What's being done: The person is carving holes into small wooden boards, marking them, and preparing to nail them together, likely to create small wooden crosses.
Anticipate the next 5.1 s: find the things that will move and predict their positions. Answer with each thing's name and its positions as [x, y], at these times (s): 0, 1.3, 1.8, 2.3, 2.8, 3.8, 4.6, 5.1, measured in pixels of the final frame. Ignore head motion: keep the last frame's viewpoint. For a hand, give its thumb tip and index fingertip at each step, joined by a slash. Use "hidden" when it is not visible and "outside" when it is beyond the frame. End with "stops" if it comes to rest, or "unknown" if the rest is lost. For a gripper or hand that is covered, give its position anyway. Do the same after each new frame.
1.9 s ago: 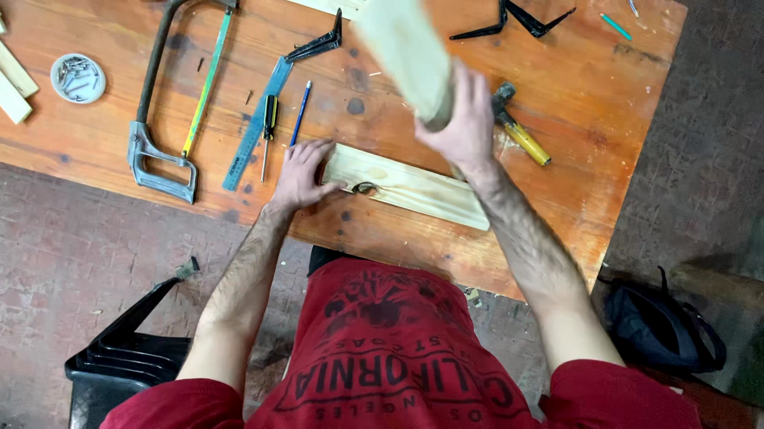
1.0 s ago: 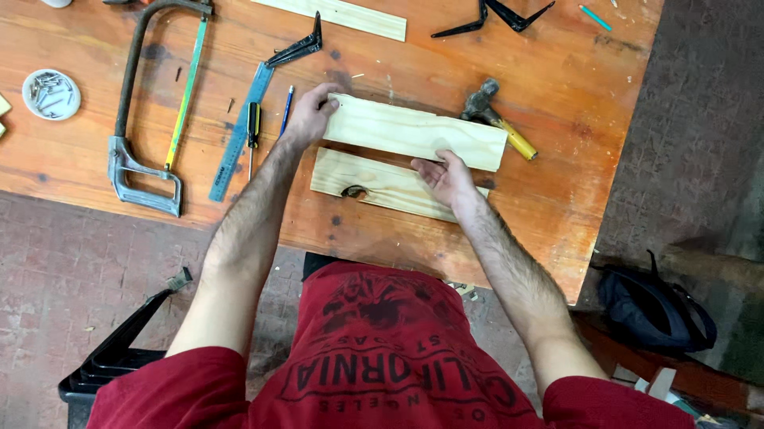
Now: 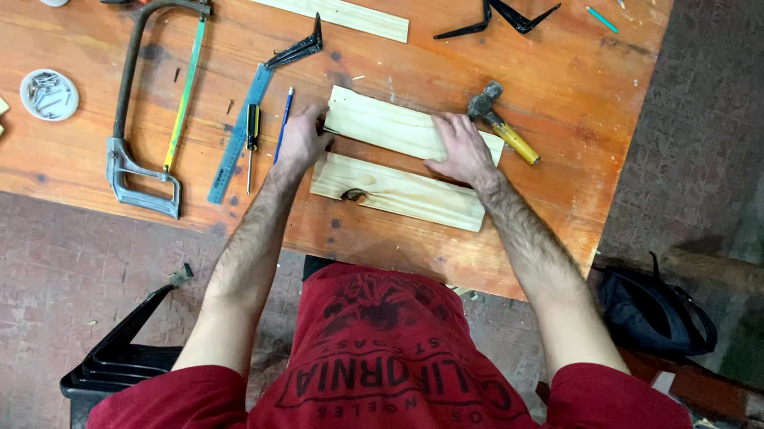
plain pale wooden board: [413, 129] [413, 137] [413, 137] [413, 137] [407, 135] [411, 144] stops
left hand: [333, 135]/[330, 111] [321, 178]/[322, 165] [323, 155]/[321, 145] [345, 187]/[319, 136] [351, 203]/[326, 136] [349, 196]/[313, 129] stops
right hand: [426, 164]/[432, 116] [411, 202]/[406, 189] [404, 213]/[405, 166] [406, 208]/[411, 167] [413, 167]/[418, 138] [408, 217]/[405, 150] [399, 212]/[393, 154] [395, 210]/[394, 153]

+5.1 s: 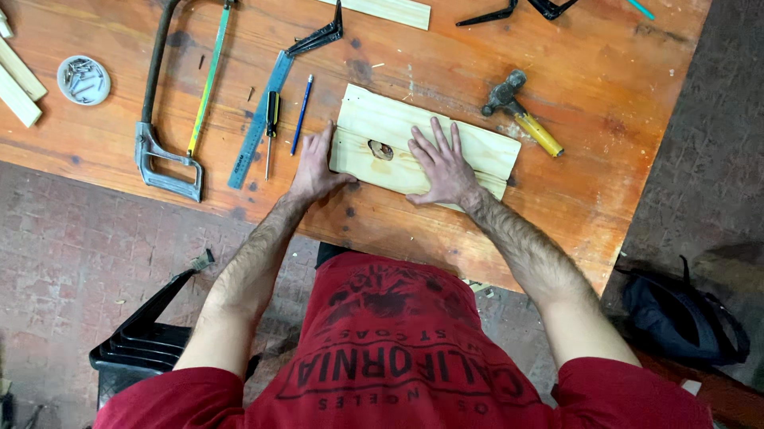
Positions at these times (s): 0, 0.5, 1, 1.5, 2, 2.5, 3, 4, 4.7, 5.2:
left hand: [356, 186]/[330, 122] [356, 185]/[332, 122] [359, 187]/[338, 126] [358, 185]/[345, 142] [341, 154]/[337, 141] [344, 149]/[358, 105] [340, 147]/[350, 102] [343, 145]/[348, 107] [259, 94]/[253, 90] [235, 96]/[234, 80]
right hand: [408, 200]/[408, 141] [408, 201]/[406, 141] [410, 201]/[402, 149] [409, 202]/[400, 148] [407, 204]/[398, 148] [404, 204]/[393, 148] [404, 204]/[394, 149] [400, 201]/[389, 145] [399, 201]/[389, 144] [387, 170]/[395, 143]

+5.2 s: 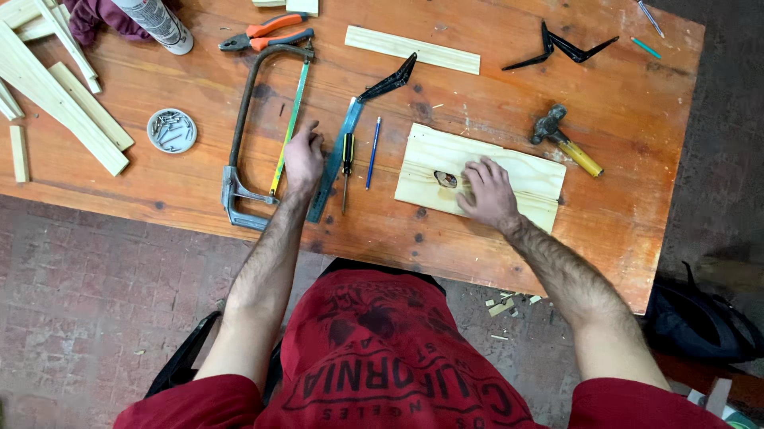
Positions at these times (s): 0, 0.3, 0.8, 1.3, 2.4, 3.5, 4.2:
black and yellow screwdriver: [346, 170] [346, 170] [346, 170] [346, 170] [362, 158] [399, 149] [390, 166]
left hand: [319, 136]/[318, 123] [321, 132]/[318, 127] [312, 130]/[310, 126] [338, 117]/[329, 93] [345, 128]/[335, 104] [388, 130]/[388, 124] [371, 126]/[364, 119]
right hand: [456, 196]/[462, 171] [437, 159]/[445, 155] [364, 88]/[366, 85] [346, 98]/[345, 93] [367, 159]/[362, 151] [401, 155]/[399, 146] [391, 165]/[386, 160]

